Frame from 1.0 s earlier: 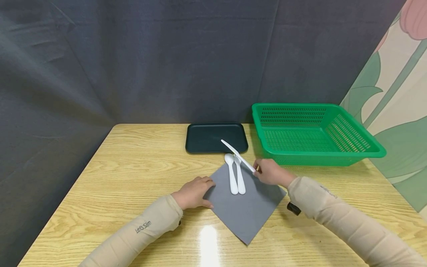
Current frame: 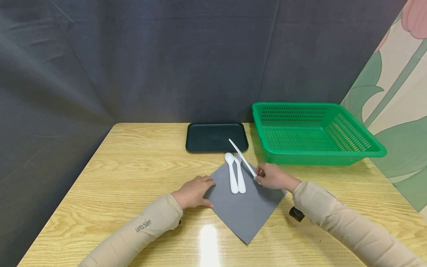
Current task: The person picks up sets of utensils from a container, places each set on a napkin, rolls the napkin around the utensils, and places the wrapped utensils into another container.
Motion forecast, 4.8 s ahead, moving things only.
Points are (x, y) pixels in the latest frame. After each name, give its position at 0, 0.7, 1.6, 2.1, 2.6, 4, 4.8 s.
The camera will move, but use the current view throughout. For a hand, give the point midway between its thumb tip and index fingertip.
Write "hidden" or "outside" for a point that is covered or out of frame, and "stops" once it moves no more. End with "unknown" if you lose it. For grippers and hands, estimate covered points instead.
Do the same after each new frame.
white plastic knife: (244, 160) (246, 166) (246, 169) (247, 171) (247, 173) (247, 176) (245, 176)
right hand: (260, 178) (258, 185) (256, 187) (255, 189) (255, 189) (252, 186) (252, 185)

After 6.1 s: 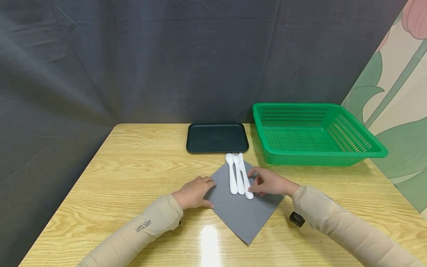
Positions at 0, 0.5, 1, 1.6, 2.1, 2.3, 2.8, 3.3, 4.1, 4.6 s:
gray cloth napkin: (245, 200) (245, 200) (245, 200) (244, 200) (244, 200) (244, 199) (242, 194) (240, 188) stops
left hand: (220, 196) (222, 198) (223, 206) (223, 209) (223, 209) (223, 210) (225, 209) (223, 203) (221, 199) (219, 194)
right hand: (253, 184) (261, 185) (267, 203) (271, 209) (269, 209) (269, 207) (269, 201) (268, 200) (269, 198) (269, 193)

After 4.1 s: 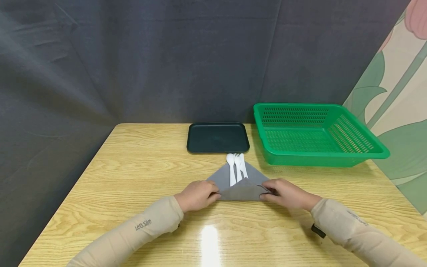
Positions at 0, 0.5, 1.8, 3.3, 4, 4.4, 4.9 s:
left hand: (221, 200) (219, 194) (220, 192) (219, 191) (220, 190) (227, 187) (233, 193)
right hand: (269, 198) (269, 194) (268, 190) (266, 192) (265, 188) (263, 188) (261, 190)

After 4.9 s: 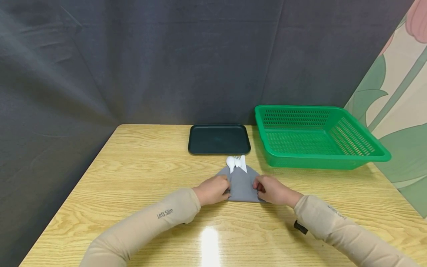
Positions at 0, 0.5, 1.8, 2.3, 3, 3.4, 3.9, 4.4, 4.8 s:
left hand: (233, 195) (234, 192) (234, 192) (232, 191) (245, 192) stops

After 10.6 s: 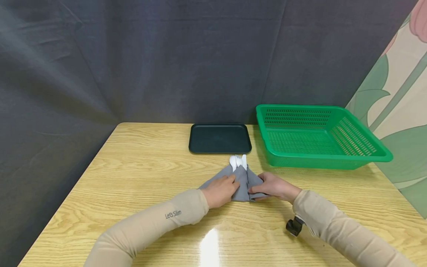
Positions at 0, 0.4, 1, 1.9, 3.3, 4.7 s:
left hand: (240, 190) (240, 190) (240, 191) (238, 188) (229, 193) (234, 195)
right hand: (253, 190) (252, 189) (249, 181) (248, 192) (245, 193) (244, 192)

